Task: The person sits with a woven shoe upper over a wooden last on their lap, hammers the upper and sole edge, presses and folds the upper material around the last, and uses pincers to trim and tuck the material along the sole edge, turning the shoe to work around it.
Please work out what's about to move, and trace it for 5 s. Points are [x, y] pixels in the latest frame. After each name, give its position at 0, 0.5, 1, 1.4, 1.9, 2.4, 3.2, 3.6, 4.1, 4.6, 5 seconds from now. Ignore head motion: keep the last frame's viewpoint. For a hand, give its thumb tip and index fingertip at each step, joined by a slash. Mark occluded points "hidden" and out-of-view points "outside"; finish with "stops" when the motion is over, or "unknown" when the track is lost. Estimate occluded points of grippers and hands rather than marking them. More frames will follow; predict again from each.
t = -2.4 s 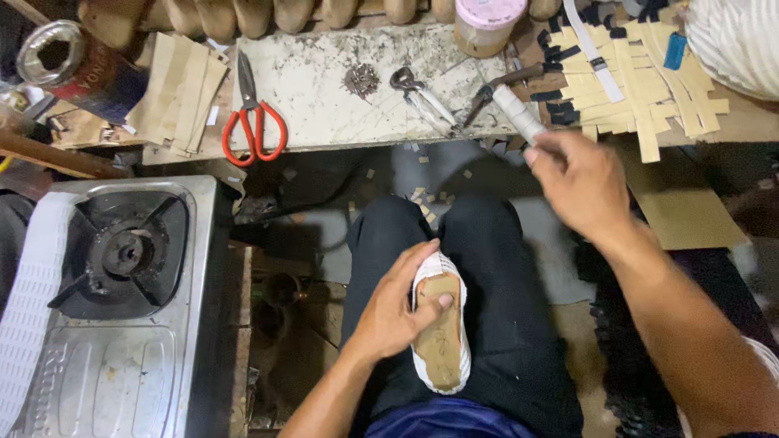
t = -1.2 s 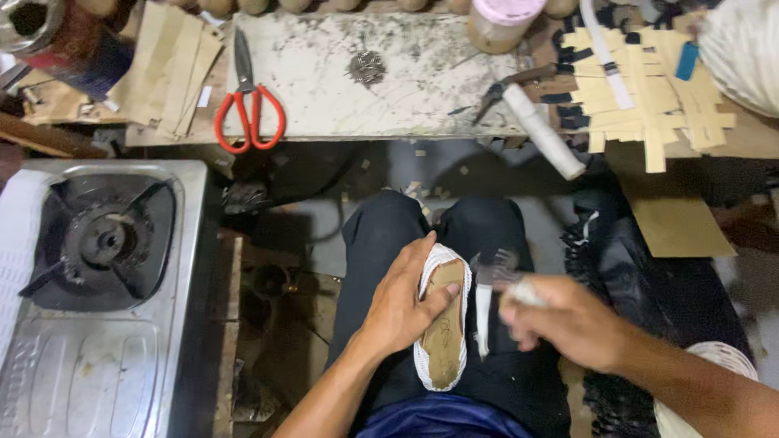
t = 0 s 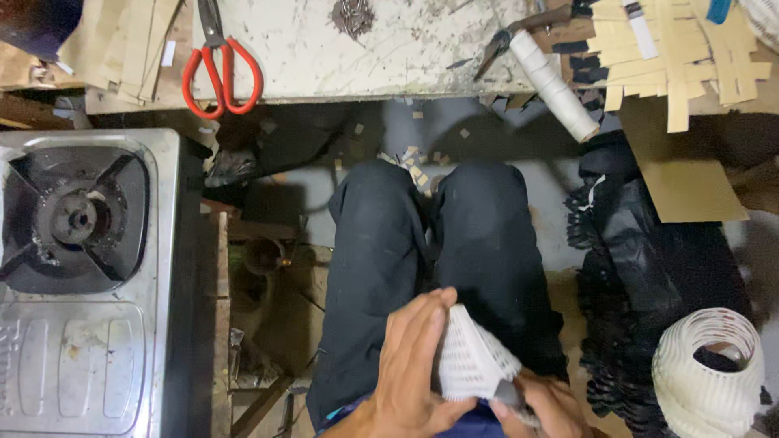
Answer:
white woven shoe on a wooden last: [472, 359] [469, 377] [473, 417] [471, 419] [468, 396] [442, 303] [475, 285] [449, 219] [450, 231] [451, 224] [454, 222]
metal pincers with white-wrapped handles: [516, 404] [508, 429] outside outside outside [504, 379] [529, 353] [461, 308] [457, 289] [449, 273] [467, 263]
left hand: [479, 385]/[436, 303] [477, 400]/[439, 336] outside outside/[460, 432] [476, 417]/[452, 360] [448, 327]/[431, 261] [460, 326]/[448, 265] [402, 256]/[408, 218] [415, 277]/[427, 246] [433, 250]/[447, 221] [447, 248]/[464, 215]
right hand: [499, 402]/[504, 370] [494, 418]/[500, 391] outside outside outside/[513, 434] [500, 392]/[488, 359] [523, 367]/[509, 349] [457, 319]/[445, 306] [463, 314]/[456, 269] [458, 291]/[455, 253] [478, 284]/[474, 249]

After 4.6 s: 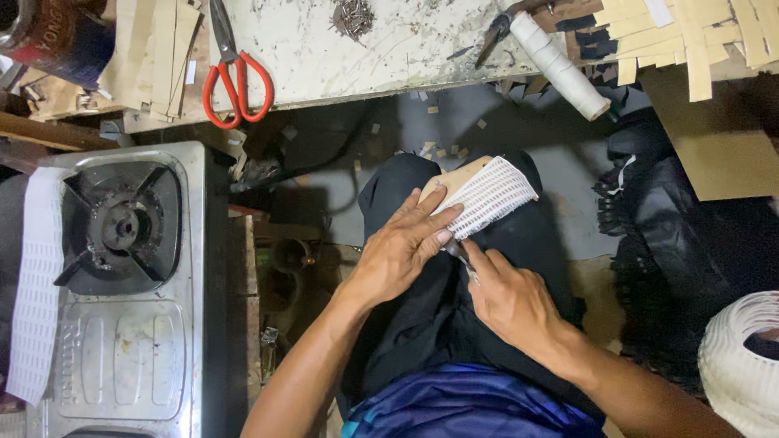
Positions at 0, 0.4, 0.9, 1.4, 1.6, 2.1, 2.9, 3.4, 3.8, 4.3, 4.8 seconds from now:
white woven shoe on a wooden last: [463, 211] [467, 209] [462, 211] [470, 202] [464, 200] [447, 206] [459, 210] [460, 206] [460, 204] [456, 197] [454, 196]
metal pincers with white-wrapped handles: [465, 260] [484, 250] [509, 233] [500, 227] [539, 238] [496, 221] [459, 268] [457, 262] [498, 264] [475, 234] [447, 255]
left hand: [446, 238]/[459, 208] [461, 235]/[476, 201] [472, 223]/[484, 187] [463, 215]/[477, 174] [459, 216]/[473, 173] [420, 211]/[427, 196] [424, 262]/[435, 223] [434, 237]/[445, 207] [427, 232]/[439, 202] [421, 247]/[432, 192] [423, 244]/[430, 183]
right hand: [476, 279]/[471, 240] [497, 271]/[492, 236] [519, 253]/[521, 223] [507, 243]/[517, 238] [516, 236]/[520, 226] [494, 231]/[508, 233] [475, 293]/[462, 251] [471, 282]/[463, 247] [479, 267]/[482, 246] [479, 252]/[487, 241] [451, 258]/[461, 245]

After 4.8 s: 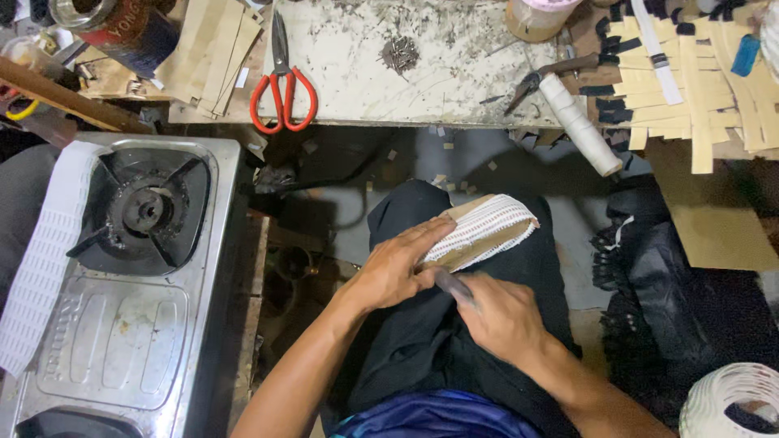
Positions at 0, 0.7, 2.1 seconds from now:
metal pincers with white-wrapped handles: [458, 290] [449, 326] [447, 327]
left hand: [433, 276]/[448, 221] [502, 240]/[516, 198] [408, 295]/[423, 258]
right hand: [461, 293]/[472, 282] [457, 334]/[464, 327] [441, 326]/[432, 323]

